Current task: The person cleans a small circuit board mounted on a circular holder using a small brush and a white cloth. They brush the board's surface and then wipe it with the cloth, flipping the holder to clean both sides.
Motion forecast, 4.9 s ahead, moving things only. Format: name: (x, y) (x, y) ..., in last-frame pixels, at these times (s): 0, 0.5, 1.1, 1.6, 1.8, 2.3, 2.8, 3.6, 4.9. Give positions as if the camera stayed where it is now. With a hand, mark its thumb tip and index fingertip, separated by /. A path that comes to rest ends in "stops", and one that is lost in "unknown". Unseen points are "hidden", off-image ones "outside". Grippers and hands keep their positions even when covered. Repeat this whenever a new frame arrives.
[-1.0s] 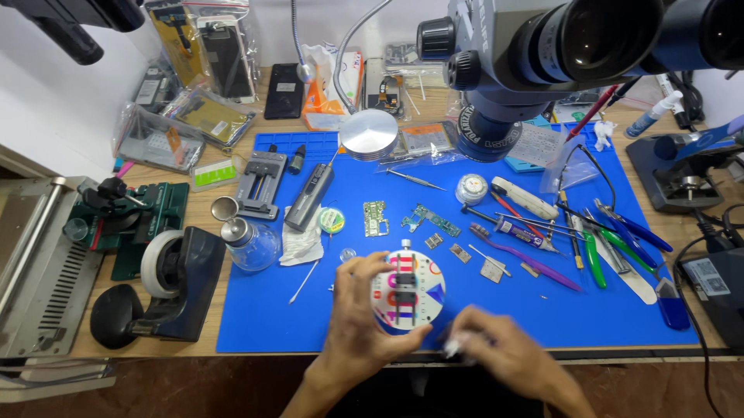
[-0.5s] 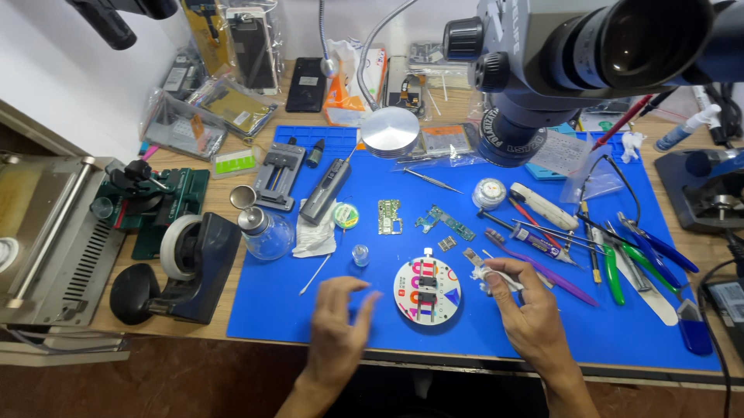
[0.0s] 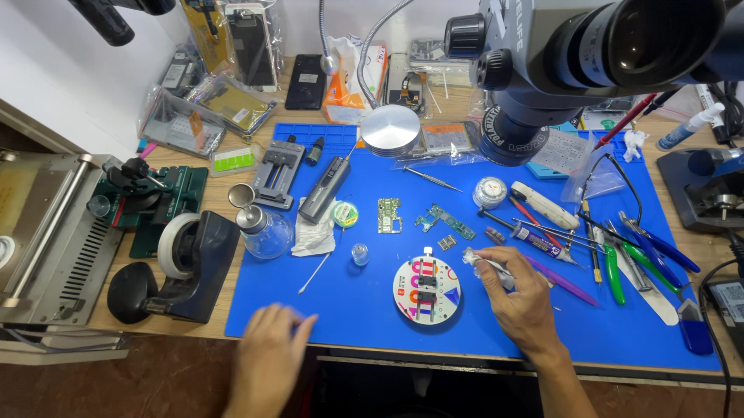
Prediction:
round white circuit board holder with colorful print: (427, 291) (424, 289) (423, 287) (424, 286) (430, 287) (420, 295) (423, 292) (408, 277) (408, 277)
small crumpled white cloth: (486, 266) (468, 299) (529, 285) (527, 288) (518, 285) (428, 275) (487, 265) (588, 248) (588, 248)
small clear plastic cap: (359, 254) (359, 254) (359, 254) (359, 254) (359, 254) (359, 254) (359, 254) (359, 254) (372, 175)
left hand: (316, 325)/(303, 326) (423, 342)/(401, 281) (434, 321)/(451, 284) (445, 322)/(402, 261) (442, 327)/(413, 262) (439, 327)/(413, 267) (453, 333)/(427, 267) (369, 358)/(372, 363) (376, 185)/(370, 164)
right hand: (479, 267)/(477, 256) (460, 297)/(451, 290) (521, 278)/(513, 269) (515, 283)/(516, 265) (501, 285)/(503, 262) (418, 281)/(415, 272) (534, 265)/(538, 240) (447, 321)/(460, 262) (470, 265)/(476, 245)

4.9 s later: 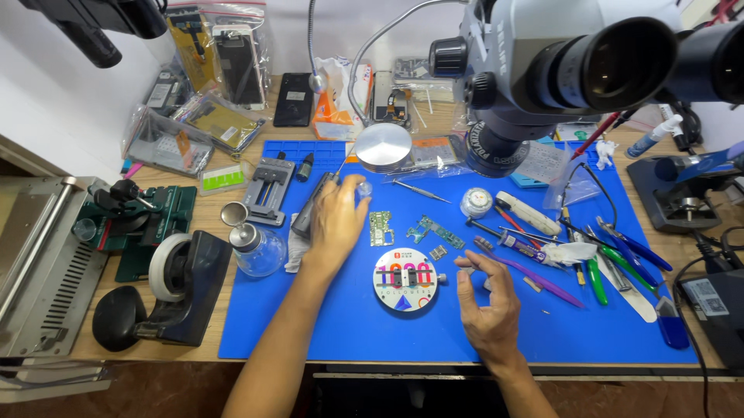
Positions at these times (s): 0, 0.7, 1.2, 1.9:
round white circuit board holder with colorful print: (405, 280) (405, 280) (432, 279) (419, 289)
left hand: (367, 200)/(361, 180) (376, 233)/(375, 219) (422, 303)/(397, 257) (440, 327)/(385, 270)
right hand: (463, 275)/(468, 255) (485, 280)/(472, 274) (464, 246)/(467, 233) (453, 264)/(460, 254)

